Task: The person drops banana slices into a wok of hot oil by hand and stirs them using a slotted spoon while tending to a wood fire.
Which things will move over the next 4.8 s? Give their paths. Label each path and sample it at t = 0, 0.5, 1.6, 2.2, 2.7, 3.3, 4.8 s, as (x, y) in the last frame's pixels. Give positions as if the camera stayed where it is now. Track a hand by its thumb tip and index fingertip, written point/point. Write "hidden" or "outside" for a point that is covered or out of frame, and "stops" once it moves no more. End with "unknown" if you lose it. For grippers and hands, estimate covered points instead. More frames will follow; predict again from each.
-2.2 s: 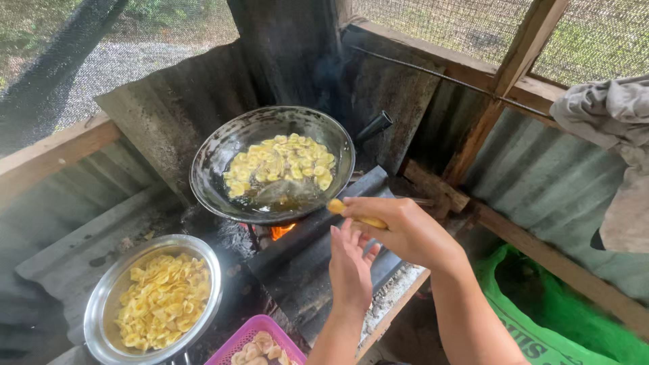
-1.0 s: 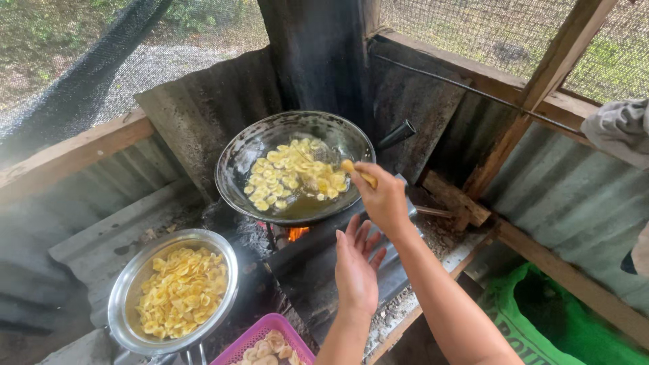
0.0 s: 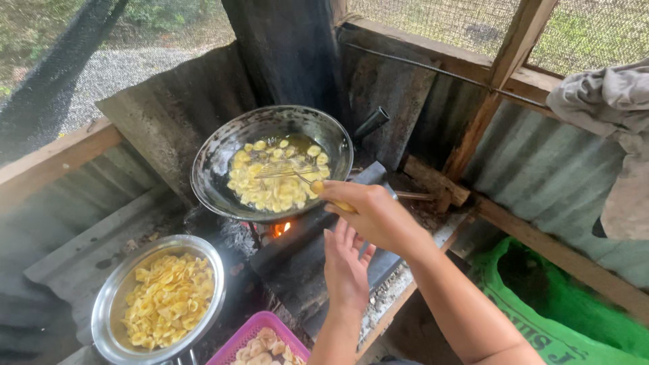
wire slotted spoon with yellow wooden handle: (304, 181) (303, 191) (278, 165) (331, 141) (302, 179) (285, 181) (317, 154)
left hand: (326, 230)/(348, 211) (328, 232)/(349, 214) (312, 245)/(334, 225) (324, 238)/(345, 222) (323, 235)/(345, 219) (320, 232)/(339, 221) (329, 239)/(351, 224)
right hand: (332, 209)/(322, 191) (322, 222)/(316, 200) (288, 179)/(286, 171) (344, 149)/(345, 144) (329, 181)/(328, 175) (300, 202)/(296, 185) (340, 171)/(343, 159)

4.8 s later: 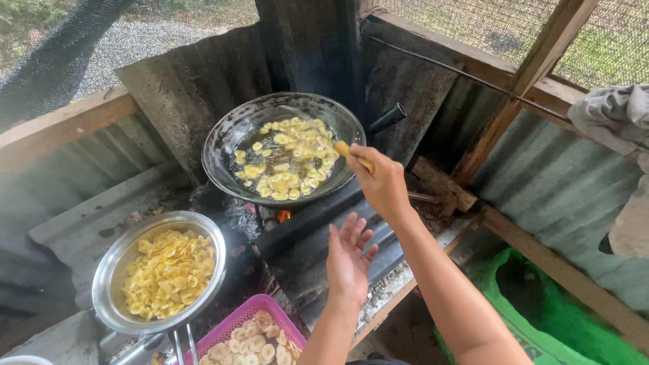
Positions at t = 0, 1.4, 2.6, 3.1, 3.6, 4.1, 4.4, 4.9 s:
wire slotted spoon with yellow wooden handle: (327, 143) (313, 184) (345, 147) (348, 131) (328, 146) (305, 162) (297, 174) (272, 150)
right hand: (349, 161)/(352, 150) (339, 206)/(336, 191) (367, 173)/(362, 155) (357, 145)/(359, 138) (342, 141)/(342, 138) (319, 174)/(319, 162) (315, 194)/(315, 181) (287, 171)/(275, 161)

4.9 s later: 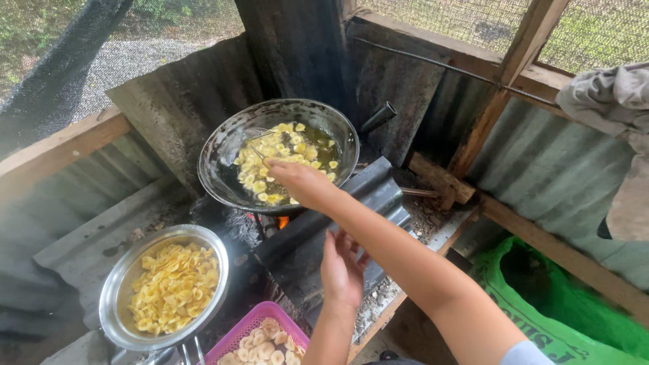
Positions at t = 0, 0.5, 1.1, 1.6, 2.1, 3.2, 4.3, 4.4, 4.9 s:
wire slotted spoon with yellow wooden handle: (266, 156) (303, 175) (311, 176) (318, 176) (332, 134) (291, 175) (284, 150) (296, 165) (286, 175)
left hand: (330, 233)/(350, 220) (335, 225)/(360, 212) (333, 228)/(357, 218) (329, 229)/(352, 219) (326, 228)/(352, 217) (323, 232)/(337, 217) (316, 234)/(340, 221) (319, 233)/(344, 220) (331, 232)/(356, 222)
right hand: (282, 177)/(270, 167) (326, 200)/(315, 180) (330, 205)/(324, 188) (344, 204)/(343, 187) (355, 157)/(357, 148) (305, 198)/(303, 184) (308, 166)/(299, 155) (327, 182)/(315, 167) (301, 201)/(297, 191)

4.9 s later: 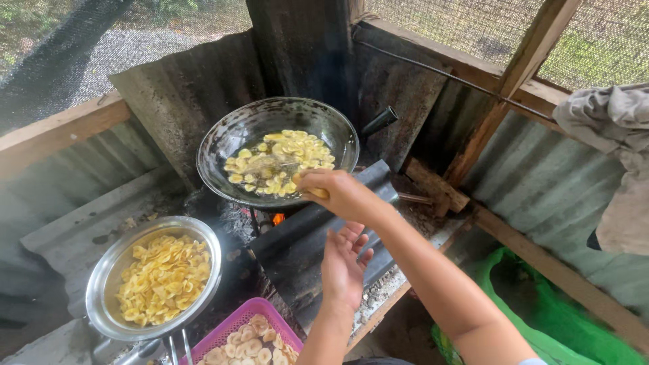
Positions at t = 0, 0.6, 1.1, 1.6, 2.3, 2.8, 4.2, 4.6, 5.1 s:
wire slotted spoon with yellow wooden handle: (287, 172) (316, 157) (326, 136) (306, 138) (287, 182) (288, 171) (300, 190) (300, 199) (284, 189)
left hand: (329, 231)/(353, 222) (325, 231)/(350, 222) (323, 231)/(348, 223) (319, 236)/(343, 226) (327, 234)/(337, 223) (319, 239)/(343, 229) (324, 238)/(345, 227) (322, 241)/(340, 229) (340, 237)/(343, 223)
right hand: (301, 199)/(297, 188) (329, 174)/(324, 157) (335, 135)/(335, 131) (342, 134)/(338, 134) (296, 195)/(294, 182) (292, 185)/(291, 177) (320, 215)/(316, 199) (326, 229)/(323, 212) (297, 214)/(295, 199)

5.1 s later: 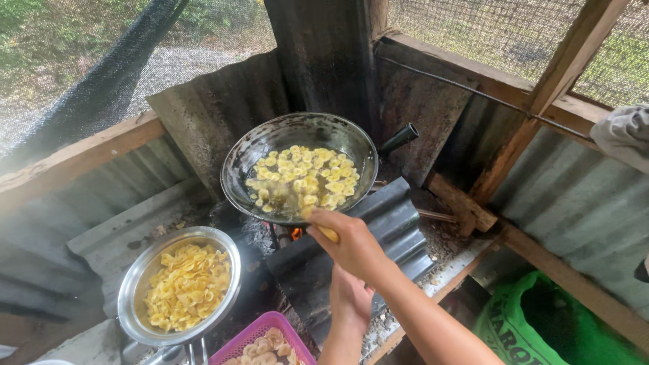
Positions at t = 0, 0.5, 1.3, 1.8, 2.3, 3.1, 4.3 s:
wire slotted spoon with yellow wooden handle: (298, 206) (304, 155) (318, 193) (316, 201) (302, 190) (324, 164) (340, 202)
left hand: (354, 255)/(358, 240) (329, 260)/(352, 251) (338, 257)/(363, 249) (336, 255)/(361, 248) (329, 260)/(353, 253) (337, 255)/(360, 249) (362, 219)/(355, 209)
right hand: (310, 230)/(309, 216) (305, 180)/(301, 168) (334, 218)/(324, 205) (335, 232)/(330, 216) (316, 208)/(304, 200) (330, 169)/(329, 154) (420, 206)/(413, 194)

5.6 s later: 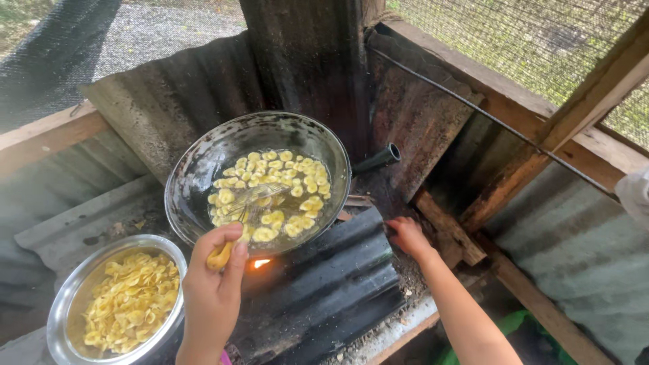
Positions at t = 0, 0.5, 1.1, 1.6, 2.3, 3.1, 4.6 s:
wire slotted spoon with yellow wooden handle: (241, 218) (242, 222) (246, 222) (236, 224) (257, 244) (183, 265) (197, 237)
left hand: (238, 247)/(235, 235) (232, 266)/(229, 251) (239, 267)/(235, 255) (239, 277)/(222, 256) (262, 277)/(275, 248) (221, 271)/(231, 269) (194, 273)/(229, 246)
right hand: (393, 239)/(386, 220) (374, 203)/(368, 194) (363, 203)/(361, 189) (414, 210)/(413, 198) (278, 300)/(252, 264) (199, 290)/(179, 268) (210, 257)/(206, 234)

